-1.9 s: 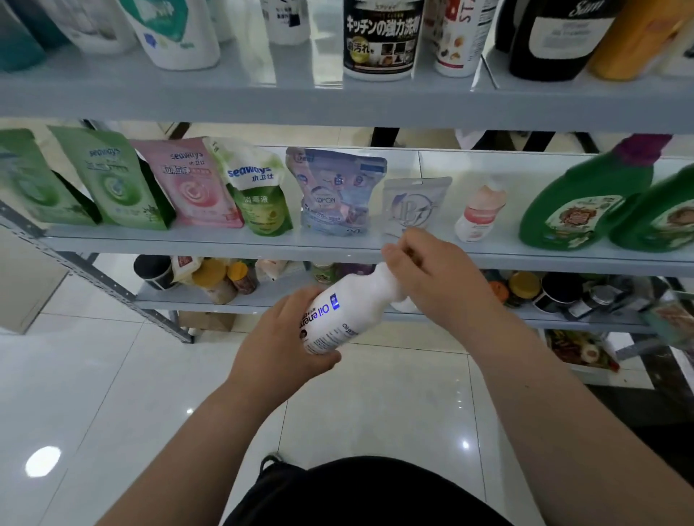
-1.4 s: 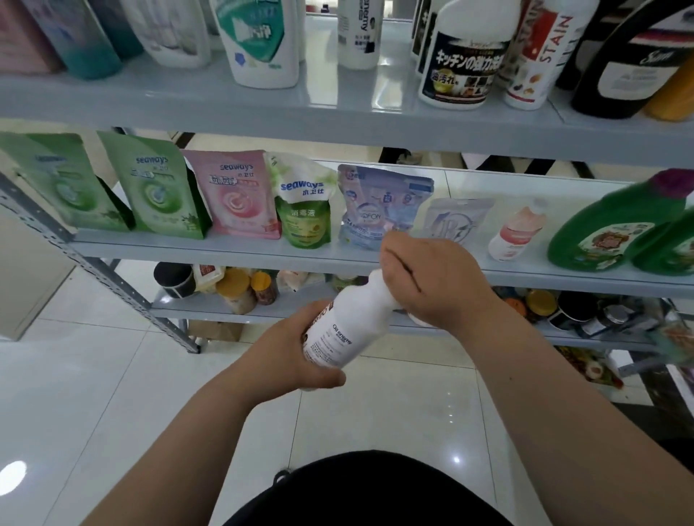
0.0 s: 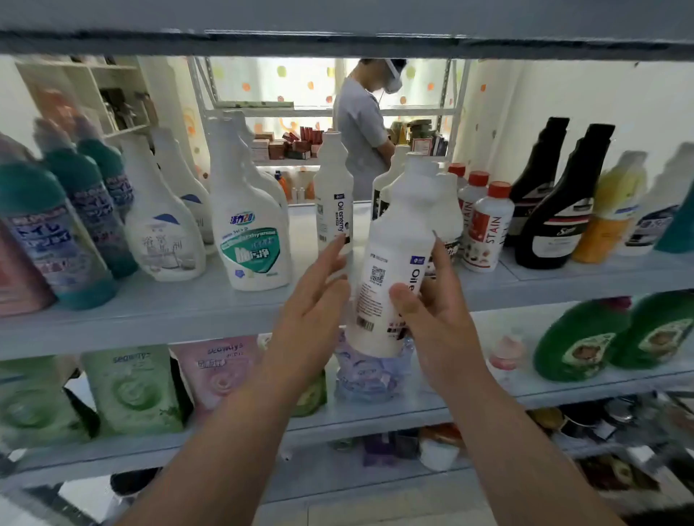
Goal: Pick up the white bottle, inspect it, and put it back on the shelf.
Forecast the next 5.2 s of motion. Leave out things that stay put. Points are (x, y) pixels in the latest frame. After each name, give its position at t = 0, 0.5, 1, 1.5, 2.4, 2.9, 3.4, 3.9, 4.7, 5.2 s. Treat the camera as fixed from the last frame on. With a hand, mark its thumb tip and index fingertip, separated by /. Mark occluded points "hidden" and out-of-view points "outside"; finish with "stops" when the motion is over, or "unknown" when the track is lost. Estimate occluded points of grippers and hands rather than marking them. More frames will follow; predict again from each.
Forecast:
white Oil enemy bottle: (393, 266) (402, 230) (397, 239) (337, 221) (331, 195) stops
white Oil enemy bottle: (334, 195) (330, 189) (320, 228) (282, 286) (300, 279) (295, 376) (351, 433) (470, 465) outside (525, 520)
left hand: (345, 280)/(345, 233) (355, 224)/(311, 198) (342, 276)/(311, 229) (304, 332)/(276, 281) (316, 321)/(284, 277) (290, 412)/(333, 393) (347, 472)/(351, 421) (446, 461)/(473, 457) outside/(554, 507) outside/(485, 498)
right hand: (389, 288)/(421, 235) (397, 254)/(428, 201) (390, 263)/(425, 213) (327, 242)/(361, 197) (336, 227)/(339, 204) (335, 357)/(317, 327) (360, 441)/(357, 394) (482, 439)/(465, 397) (533, 459)/(547, 497) (506, 481)/(481, 440)

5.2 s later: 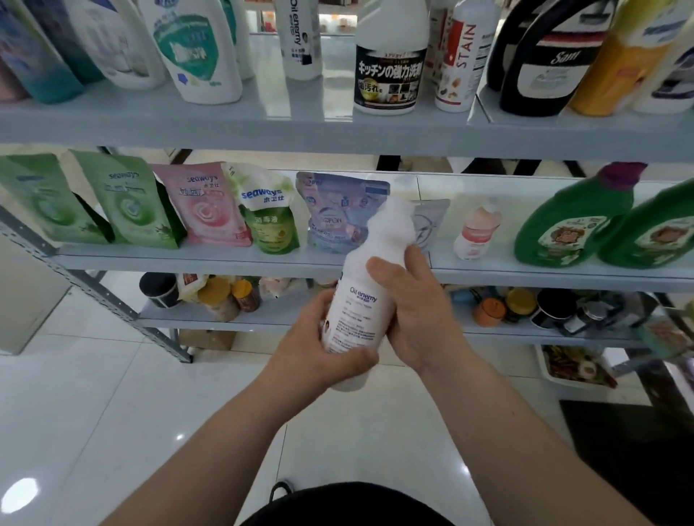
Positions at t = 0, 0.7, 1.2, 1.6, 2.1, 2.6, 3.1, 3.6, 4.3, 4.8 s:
white Oil enemy bottle: (367, 295) (238, 293) (189, 291) (185, 234) (234, 45) (288, 15) (285, 14) (281, 24) stops
left hand: (378, 355)/(355, 288) (242, 353)/(255, 296) (199, 348)/(215, 290) (181, 252)/(208, 228) (225, 114)/(216, 48) (264, 163)/(266, 120) (267, 186)/(267, 123) (267, 181)/(264, 112) (392, 90)/(370, 59) (400, 92)/(363, 66)
right hand: (362, 267)/(364, 244) (283, 224)/(301, 249) (239, 213)/(249, 247) (186, 192)/(216, 170) (229, 109)/(253, 64) (269, 65)/(305, 16) (268, 63)/(306, 43) (304, 137)/(308, 113) (425, 170)/(433, 125) (418, 164)/(431, 120)

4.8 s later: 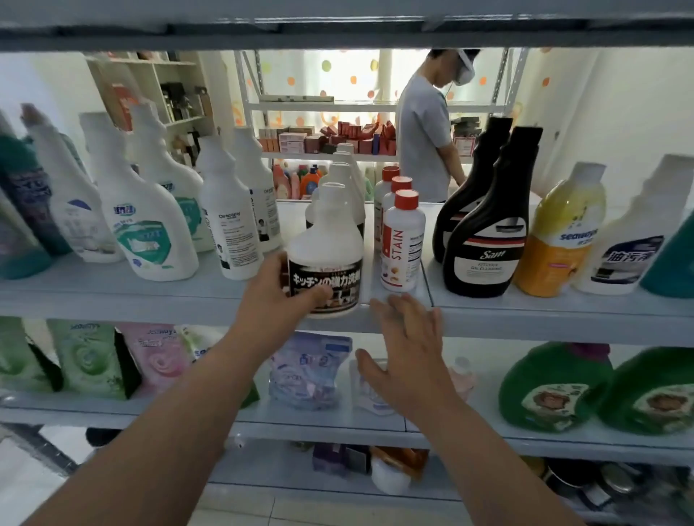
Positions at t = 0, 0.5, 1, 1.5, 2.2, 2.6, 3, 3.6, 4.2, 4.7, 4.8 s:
white kitchen cleaner bottle with black label: (325, 256) (260, 419) outside outside outside outside outside outside (177, 440) (338, 283) (351, 272)
white kitchen cleaner bottle with black label: (345, 190) (345, 190) (345, 190) (345, 190) (345, 190) (345, 190) (345, 190) (345, 190) (345, 190) (345, 190) (341, 221)
left hand: (332, 288)/(302, 257) (246, 445)/(244, 413) outside outside outside outside outside outside (149, 463)/(188, 403) (317, 264)/(299, 224) (339, 251)/(300, 209)
right hand: (361, 347)/(373, 302) (278, 437)/(297, 391) (242, 496)/(244, 501) outside/(282, 514) outside outside outside outside (151, 451)/(215, 380) (334, 290)/(373, 245) (348, 279)/(383, 237)

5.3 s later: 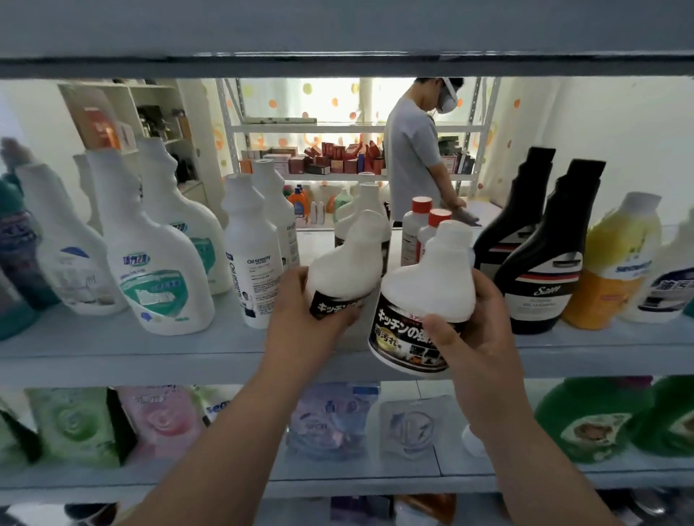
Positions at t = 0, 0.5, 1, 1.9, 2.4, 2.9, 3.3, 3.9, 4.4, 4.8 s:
white kitchen cleaner bottle with black label: (423, 304) (335, 278) (309, 258) (307, 265) stops
white kitchen cleaner bottle with black label: (345, 273) (243, 337) (218, 370) outside outside outside outside outside outside outside
left hand: (361, 310)/(326, 274) (248, 378)/(223, 330) (209, 416)/(195, 360) outside outside outside outside outside outside outside
right hand: (424, 320)/(453, 269) (310, 290)/(355, 250) (296, 299)/(330, 242) outside/(284, 508) outside outside outside outside outside outside

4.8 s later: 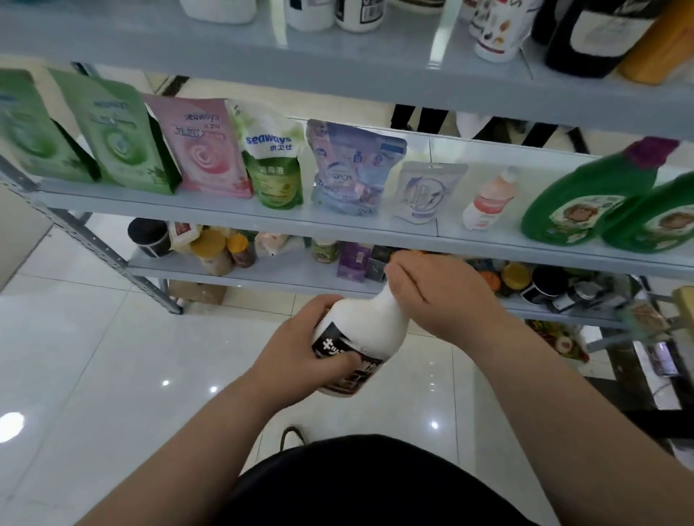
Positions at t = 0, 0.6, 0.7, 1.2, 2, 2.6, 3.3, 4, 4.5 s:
white kitchen cleaner bottle with black label: (361, 336) (319, 229) (341, 194) (531, 24) outside outside outside outside outside
white kitchen cleaner bottle with black label: outside outside outside outside outside outside outside (356, 64) (361, 210)
left hand: (356, 358)/(351, 302) (299, 228)/(301, 199) (320, 186)/(324, 158) outside outside outside (347, 20)/outside (340, 48)/(342, 33) (333, 197)/(362, 207)
right hand: (389, 263)/(403, 288) (310, 200)/(323, 173) (329, 172)/(351, 138) outside outside outside outside (378, 50)/(382, 16) (387, 183)/(381, 188)

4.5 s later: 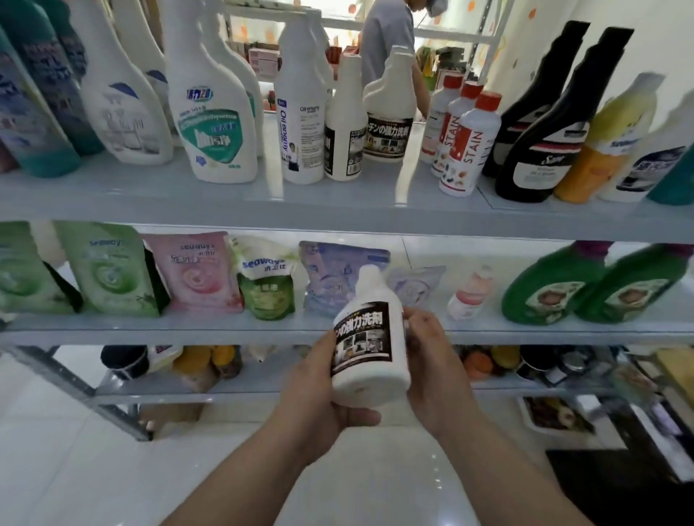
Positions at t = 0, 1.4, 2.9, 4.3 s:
white kitchen cleaner bottle with black label: (370, 338) (528, 461) (473, 435) (417, 168)
left hand: (344, 332)/(374, 340) (515, 467)/(548, 473) (523, 480)/(470, 416) (416, 196)/(400, 139)
right hand: (395, 317)/(384, 313) (554, 411)/(530, 429) (493, 365)/(498, 379) (420, 106)/(430, 85)

